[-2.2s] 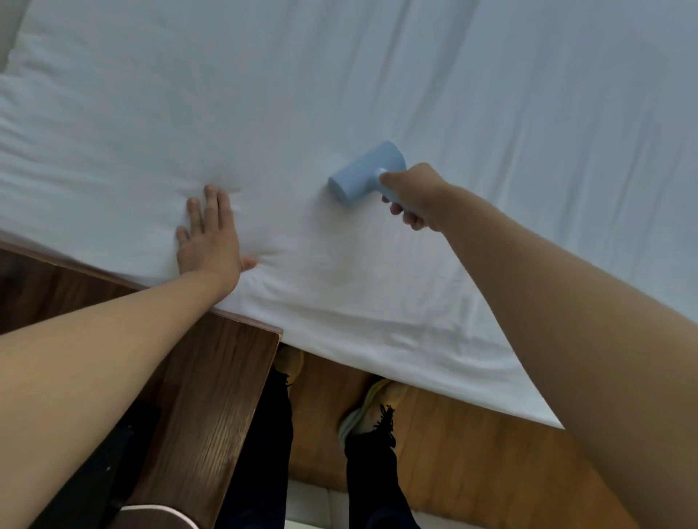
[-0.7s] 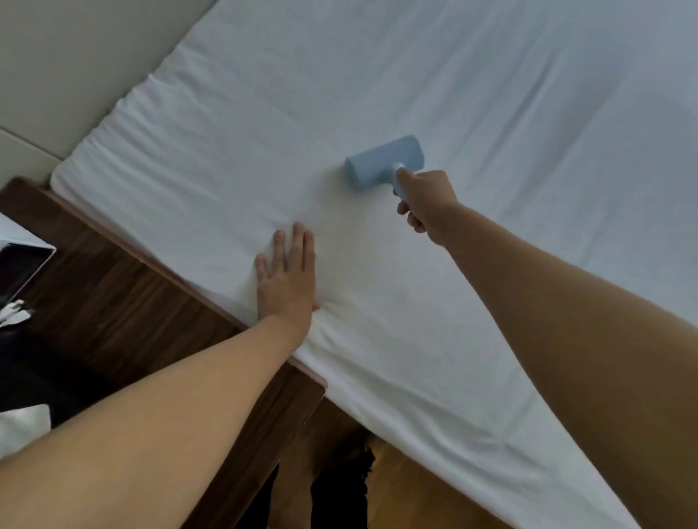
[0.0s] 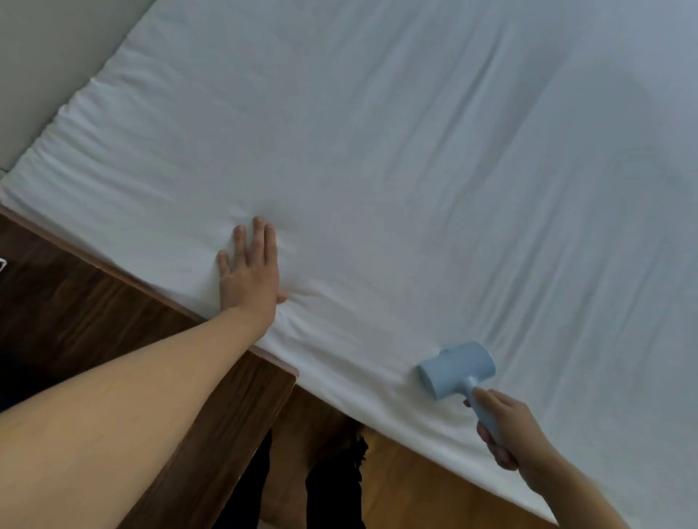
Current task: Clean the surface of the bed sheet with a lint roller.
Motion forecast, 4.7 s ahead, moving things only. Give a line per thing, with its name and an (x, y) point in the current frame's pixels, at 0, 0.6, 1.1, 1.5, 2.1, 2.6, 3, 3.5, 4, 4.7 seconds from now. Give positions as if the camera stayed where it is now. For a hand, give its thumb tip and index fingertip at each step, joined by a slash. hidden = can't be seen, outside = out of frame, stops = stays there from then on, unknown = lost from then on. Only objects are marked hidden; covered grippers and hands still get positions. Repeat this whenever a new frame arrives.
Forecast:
light blue lint roller: (461, 376) (428, 340) (360, 161) (386, 251) (424, 383) (364, 232) (305, 120) (372, 283) (402, 367) (376, 203)
left hand: (285, 295)/(262, 224) (284, 295)/(265, 225) (284, 291)/(263, 225) (284, 294)/(264, 225) (287, 294)/(267, 223) (189, 197)/(161, 147) (173, 202)/(165, 148) (170, 201)/(164, 152) (249, 275)/(191, 200) (255, 278)/(198, 204)
right hand: (478, 392)/(467, 407) (432, 355)/(414, 374) (364, 169)/(367, 164) (394, 268)/(396, 260) (418, 412)/(426, 408) (366, 260)/(372, 244) (311, 127)/(318, 123) (378, 307)/(382, 300) (402, 397)/(406, 387) (378, 217)/(379, 211)

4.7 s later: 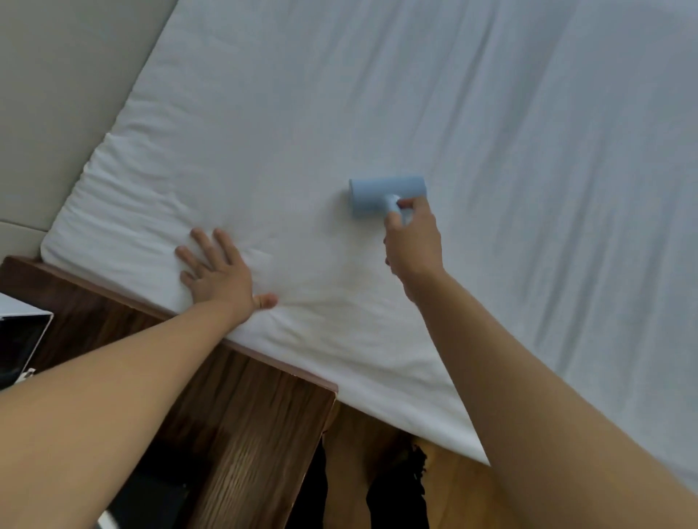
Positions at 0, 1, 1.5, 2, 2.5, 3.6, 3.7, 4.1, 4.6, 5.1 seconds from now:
light blue lint roller: (389, 199) (463, 269) (402, 168) (433, 319) (451, 419) (468, 405) (463, 426) (452, 451) (455, 346) (455, 493)
right hand: (393, 214)/(393, 207) (470, 293)/(468, 276) (410, 176)/(408, 175) (442, 340)/(438, 327) (457, 441)/(453, 428) (474, 424)/(470, 413) (471, 446)/(466, 435) (459, 486)/(460, 468) (459, 383)/(452, 396) outside

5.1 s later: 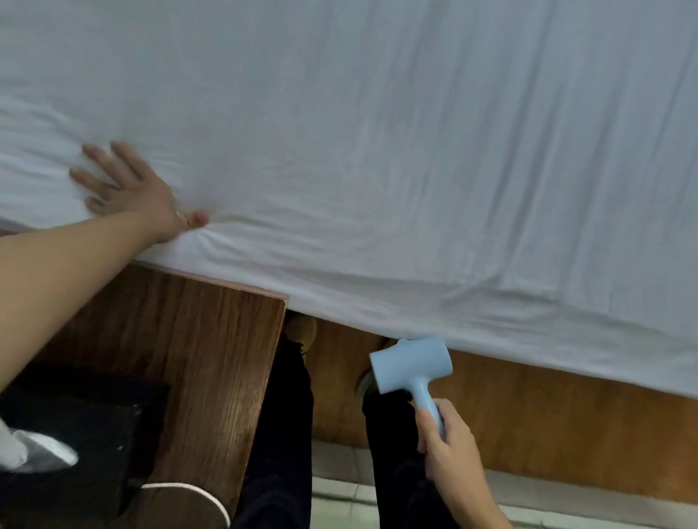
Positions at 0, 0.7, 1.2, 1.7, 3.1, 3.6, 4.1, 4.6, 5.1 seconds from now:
light blue lint roller: (414, 373) (366, 278) (436, 329) (256, 86) (514, 219) (479, 315) (404, 298) (439, 367) (373, 333)
right hand: (418, 407)/(413, 417) (382, 289)/(397, 308) (451, 352)/(461, 371) (266, 97)/(273, 129) (516, 235)/(495, 256) (482, 330)/(466, 345) (409, 319)/(415, 347) (447, 385)/(456, 408) (385, 355)/(396, 368)

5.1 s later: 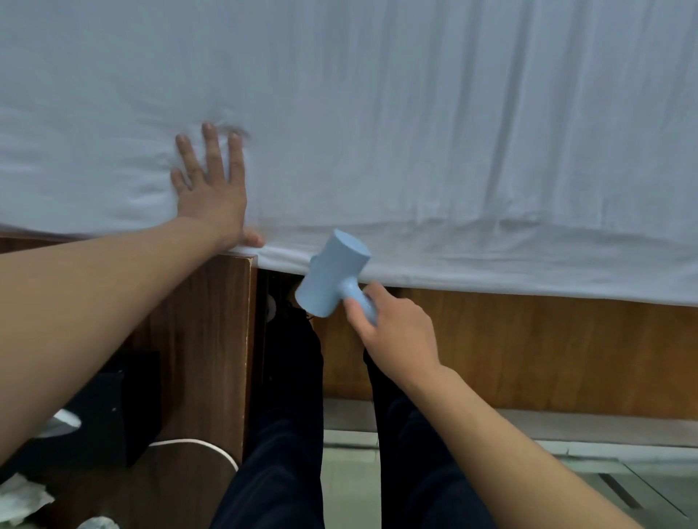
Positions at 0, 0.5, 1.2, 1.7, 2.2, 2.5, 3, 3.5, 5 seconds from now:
light blue lint roller: (338, 278) (423, 332) (385, 326) (338, 240) (347, 204) (369, 282) (319, 106) (337, 206) (353, 251)
left hand: (270, 248)/(232, 137) (271, 247)/(232, 136) (270, 246)/(231, 136) (269, 246)/(230, 136) (270, 243)/(228, 134) (271, 243)/(226, 132) (271, 242)/(226, 133) (272, 241)/(223, 131) (237, 234)/(231, 193)
right hand: (352, 298)/(366, 309) (434, 354)/(442, 365) (392, 341)/(402, 366) (342, 258)/(348, 290) (348, 215)/(347, 242) (374, 295)/(378, 330) (321, 114)/(315, 141) (339, 222)/(336, 249) (360, 266)/(362, 297)

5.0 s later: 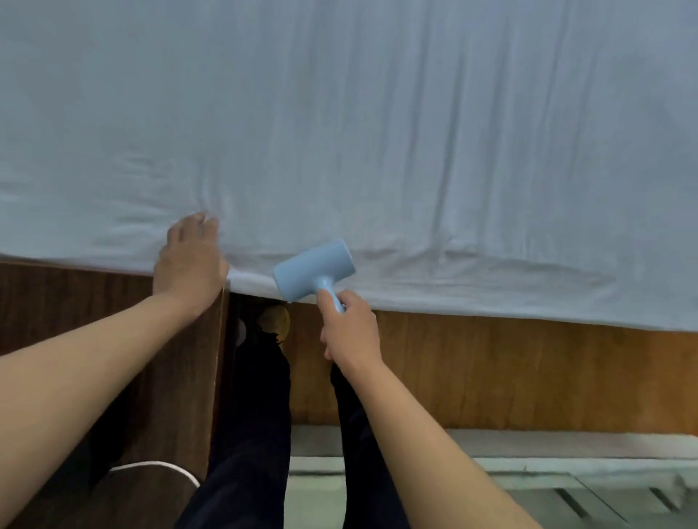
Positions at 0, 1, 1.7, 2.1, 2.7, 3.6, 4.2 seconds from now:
light blue lint roller: (317, 276) (398, 284) (283, 273) (411, 378) hidden hidden hidden
left hand: (213, 260)/(209, 223) (330, 327)/(328, 324) (174, 359)/(191, 354) unknown
right hand: (322, 289)/(325, 317) (399, 304)/(389, 332) (292, 320)/(301, 384) (469, 519)/outside unknown

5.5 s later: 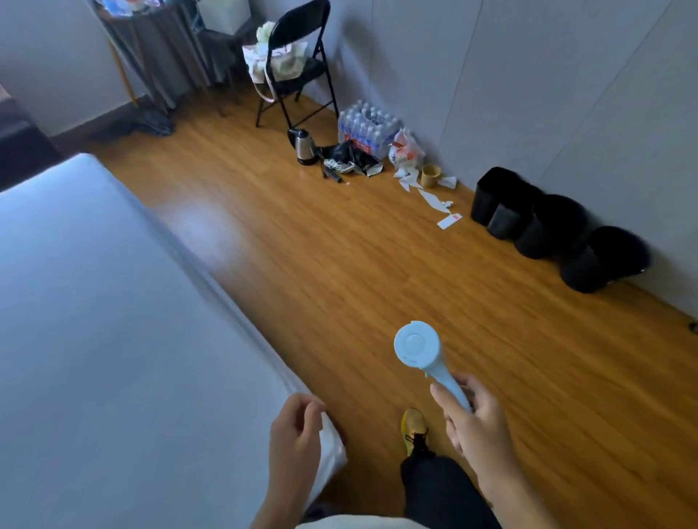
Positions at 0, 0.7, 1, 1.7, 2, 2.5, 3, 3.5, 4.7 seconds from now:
light blue lint roller: (422, 352) (306, 195) (221, 104) (115, 14) (77, 10) outside outside outside outside
left hand: (314, 406)/(327, 416) (266, 258)/(279, 260) (183, 157)/(197, 161) (92, 62)/(103, 60) (63, 43)/(73, 41) (4, 14)/(13, 11) outside outside outside
right hand: (432, 385)/(435, 389) (318, 205)/(332, 217) (224, 110)/(247, 126) (124, 21)/(135, 26) (88, 14)/(97, 20) outside outside outside outside

